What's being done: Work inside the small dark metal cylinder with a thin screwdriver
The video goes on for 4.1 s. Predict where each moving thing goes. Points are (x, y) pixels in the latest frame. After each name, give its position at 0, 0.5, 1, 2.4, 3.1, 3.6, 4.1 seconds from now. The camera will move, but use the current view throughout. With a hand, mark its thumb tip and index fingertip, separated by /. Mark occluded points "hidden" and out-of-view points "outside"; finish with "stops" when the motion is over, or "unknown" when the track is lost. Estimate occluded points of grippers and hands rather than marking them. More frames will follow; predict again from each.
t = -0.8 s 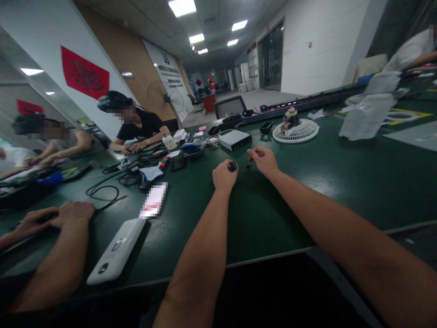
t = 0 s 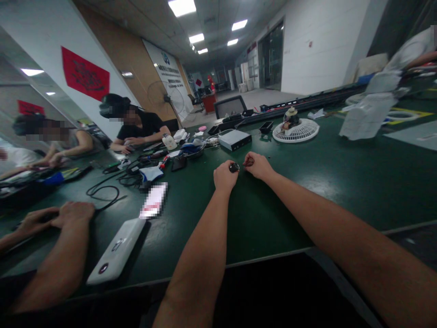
right hand: (247, 169)/(246, 163) (240, 167)/(244, 161) (240, 170)/(245, 163) (244, 150)/(244, 162) (245, 148)/(244, 159) (243, 150)/(244, 162) (243, 151)/(244, 161)

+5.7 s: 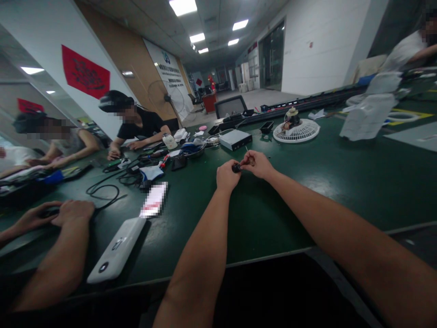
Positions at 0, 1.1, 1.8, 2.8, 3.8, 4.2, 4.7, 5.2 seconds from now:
thin screwdriver: (251, 160) (251, 161) (250, 160) (251, 160) (250, 159) (250, 160) (250, 161) (261, 154)
left hand: (240, 170)/(240, 166) (240, 171)/(243, 165) (240, 171)/(238, 165) (243, 172)/(241, 165) (239, 169)/(239, 165) (240, 170)/(237, 171) stops
right hand: (241, 168)/(246, 161) (240, 169)/(248, 165) (256, 140)/(250, 156) (251, 142)/(252, 155) (252, 141)/(247, 157) (250, 142)/(246, 158) (248, 144)/(246, 159) (270, 135)/(258, 149)

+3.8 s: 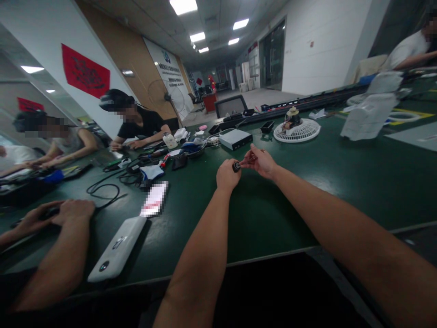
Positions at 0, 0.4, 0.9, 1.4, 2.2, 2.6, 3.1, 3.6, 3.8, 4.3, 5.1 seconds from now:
thin screwdriver: (251, 159) (250, 159) (250, 160) (261, 153) (252, 151) (252, 157) (251, 158) (252, 161) (252, 160) (252, 161) (248, 159)
left hand: (239, 168)/(240, 165) (240, 169)/(237, 171) (241, 171)/(238, 172) (241, 172)/(237, 174) (237, 172)/(235, 168) (240, 171)/(237, 167) (242, 170)/(240, 166) (243, 170)/(243, 166) (243, 169)/(243, 164) (242, 172)/(245, 167) (237, 169)/(236, 168)
right hand: (252, 140)/(248, 156) (250, 141)/(246, 157) (248, 144)/(246, 158) (270, 135)/(259, 148) (250, 167)/(249, 162) (252, 166)/(250, 160) (242, 165)/(250, 156) (242, 168)/(250, 159) (243, 167)/(250, 159) (242, 170)/(249, 161) (256, 141)/(248, 158)

